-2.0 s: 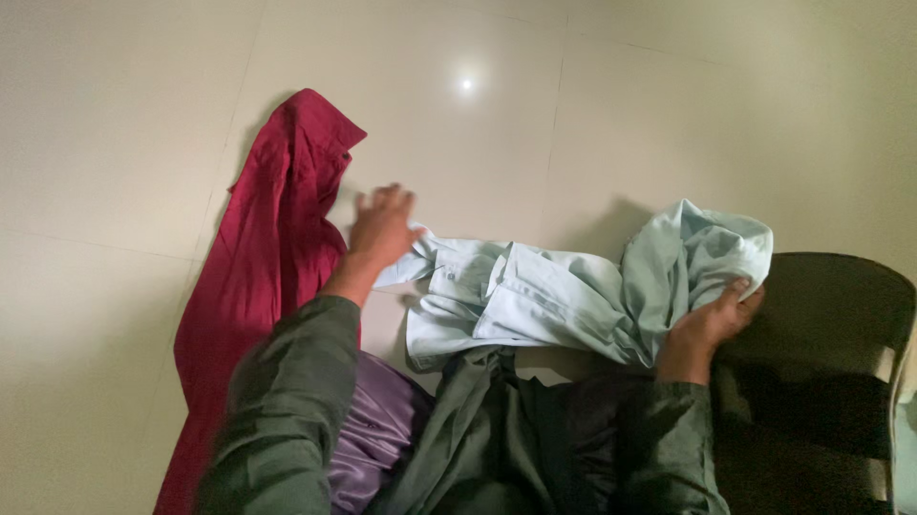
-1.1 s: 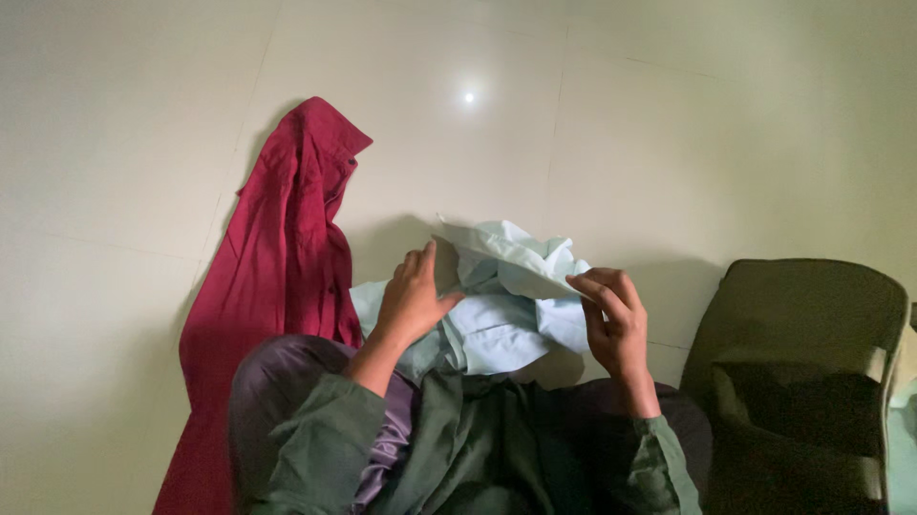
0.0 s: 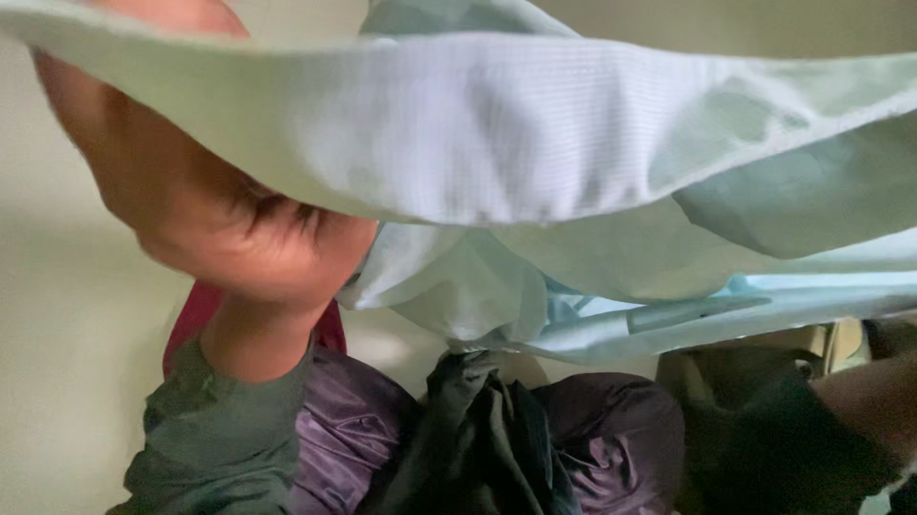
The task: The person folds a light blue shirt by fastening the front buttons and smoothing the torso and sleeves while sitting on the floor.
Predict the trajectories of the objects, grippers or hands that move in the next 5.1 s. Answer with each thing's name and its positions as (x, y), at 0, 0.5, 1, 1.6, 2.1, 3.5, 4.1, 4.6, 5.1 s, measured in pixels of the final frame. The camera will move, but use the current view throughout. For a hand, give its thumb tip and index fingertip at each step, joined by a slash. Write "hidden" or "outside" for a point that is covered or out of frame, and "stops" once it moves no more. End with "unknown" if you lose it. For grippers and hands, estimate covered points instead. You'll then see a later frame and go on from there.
light blue shirt: (552, 215) (546, 288) (496, 410) (494, 197) (486, 214) (486, 245) (486, 239) (487, 251) (505, 239)
left hand: (408, 119)/(334, 79) (435, 309)/(432, 278) outside (415, 236)/(396, 200) (468, 391)/(458, 369) (467, 374)/(465, 333) (486, 374)/(498, 334) (492, 380)/(492, 355) (498, 370)/(494, 347)
right hand: (856, 235)/(863, 219) (696, 332)/(695, 329) (607, 382)/(598, 374) (577, 249)/(631, 210) (474, 383)/(472, 374) (508, 346)/(514, 341) (497, 263)/(502, 241) (524, 134)/(530, 135) (485, 146)/(482, 123)

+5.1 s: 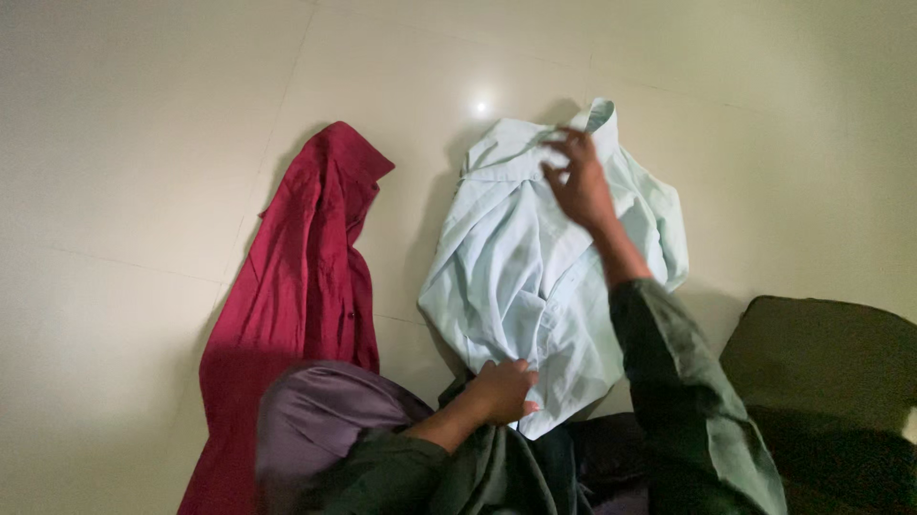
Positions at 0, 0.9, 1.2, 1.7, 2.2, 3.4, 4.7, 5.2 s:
left hand: (534, 406)/(531, 379) (428, 261)/(412, 252) (447, 265)/(442, 261) (464, 264)/(459, 260) (431, 240)/(416, 240) (506, 328)/(521, 286) (472, 335)/(465, 309) (478, 354)/(461, 349)
right hand: (544, 167)/(544, 142) (481, 341)/(488, 310) (480, 341)/(488, 310) (480, 341)/(487, 310) (533, 317)/(529, 310) (479, 376)/(482, 375) (591, 365)/(599, 357) (513, 383)/(516, 381)

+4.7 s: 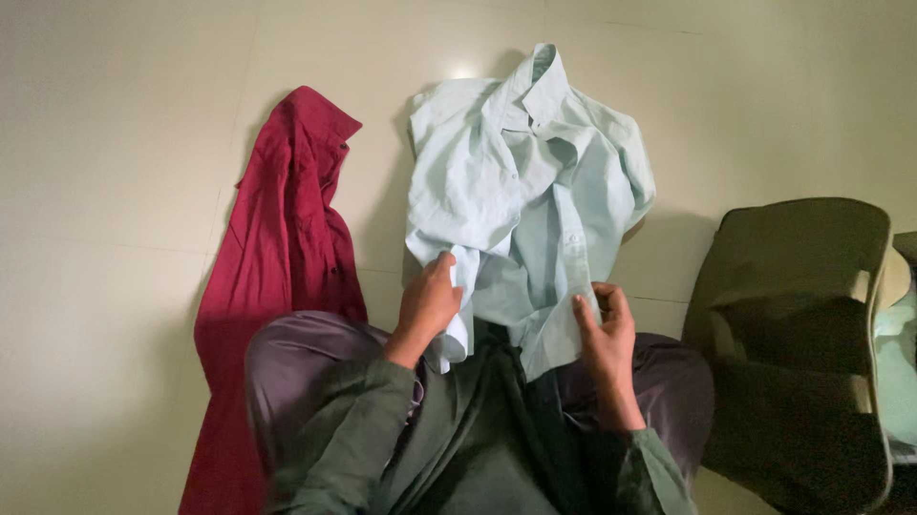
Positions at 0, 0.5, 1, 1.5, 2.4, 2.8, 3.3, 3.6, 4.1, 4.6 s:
left hand: (460, 287)/(450, 263) (470, 306)/(454, 305) (467, 317)/(459, 319) (479, 348)/(482, 348) (481, 355)/(483, 353) (481, 326)/(472, 320) (493, 328)/(487, 322) (490, 313)/(486, 309) stops
right hand: (574, 299)/(581, 291) (505, 328)/(508, 327) (524, 327)/(524, 329) (526, 345)/(528, 347) (518, 331)/(518, 331) (505, 324)/(507, 321) (498, 327)/(499, 325) (504, 319)/(500, 319) (499, 320)/(500, 319) (495, 323)/(498, 321)

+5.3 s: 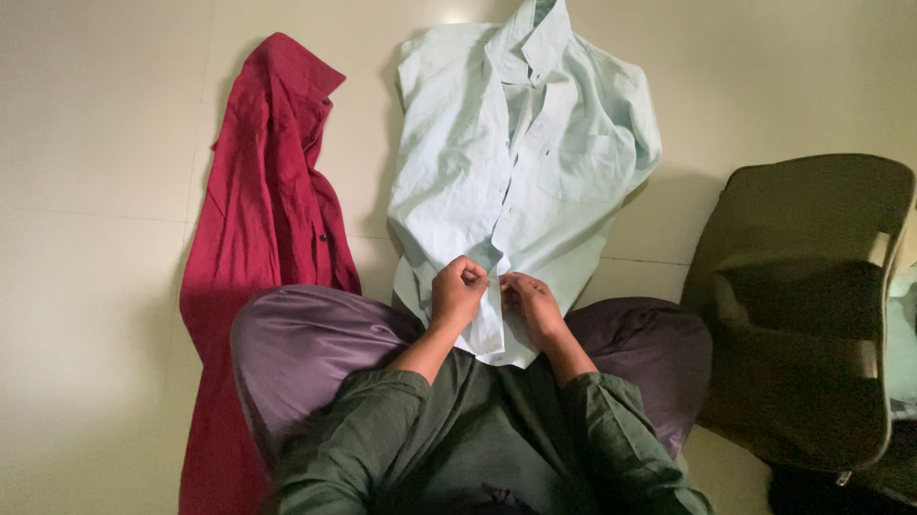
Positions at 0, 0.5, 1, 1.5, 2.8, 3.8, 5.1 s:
right hand: (510, 277)/(497, 283) (498, 282)/(495, 283) (493, 285)/(494, 287) (488, 288)/(495, 281) (500, 280)/(500, 278) (508, 281)/(505, 287) (503, 278)/(512, 271)

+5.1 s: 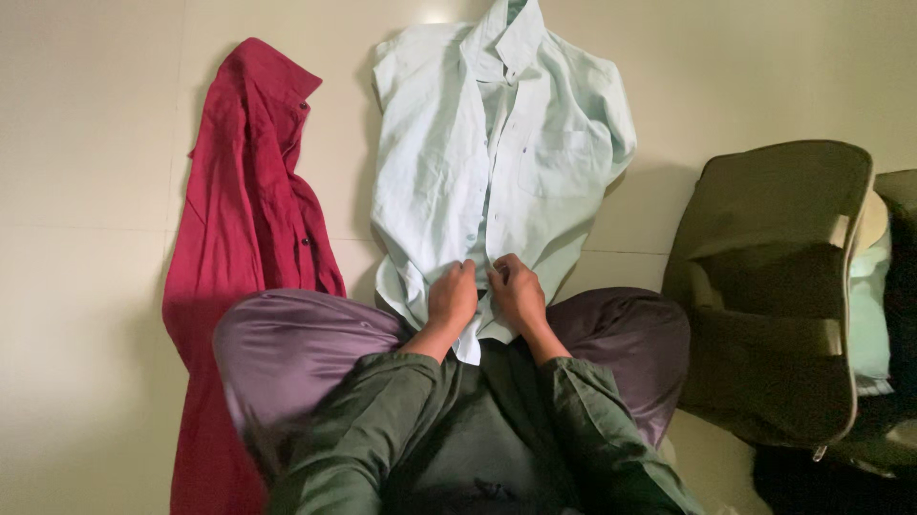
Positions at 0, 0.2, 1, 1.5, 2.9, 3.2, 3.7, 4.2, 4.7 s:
left hand: (466, 280)/(468, 273) (471, 278)/(470, 272) (483, 255)/(482, 252) (482, 258)/(479, 254) (489, 255)/(487, 255) (491, 254)/(484, 256) (486, 253)/(480, 255) stops

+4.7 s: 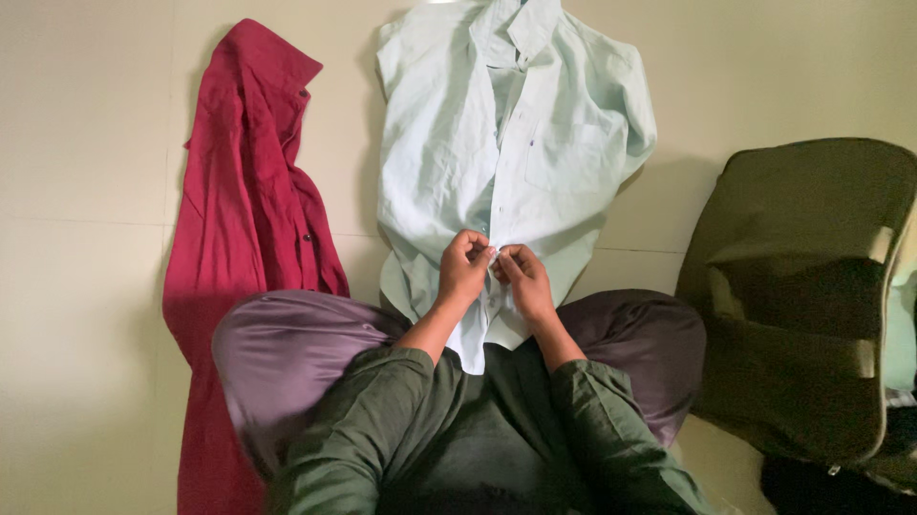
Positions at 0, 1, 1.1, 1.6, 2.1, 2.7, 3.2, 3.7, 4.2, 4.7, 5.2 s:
left hand: (493, 248)/(487, 244) (483, 233)/(483, 223) (484, 235)/(483, 224) (488, 234)/(485, 229) (494, 222)/(490, 217) (498, 225)/(495, 220) (496, 229)/(493, 227) (493, 233)/(495, 226) (495, 225)/(496, 224) stops
right hand: (504, 254)/(500, 258) (504, 232)/(514, 229) (494, 238)/(511, 233) (502, 238)/(507, 232) (526, 234)/(524, 229) (516, 234)/(514, 228) (514, 236)/(507, 237) (510, 236)/(506, 234) (500, 236)/(509, 231) (495, 235)/(503, 230) (508, 232)/(508, 234)

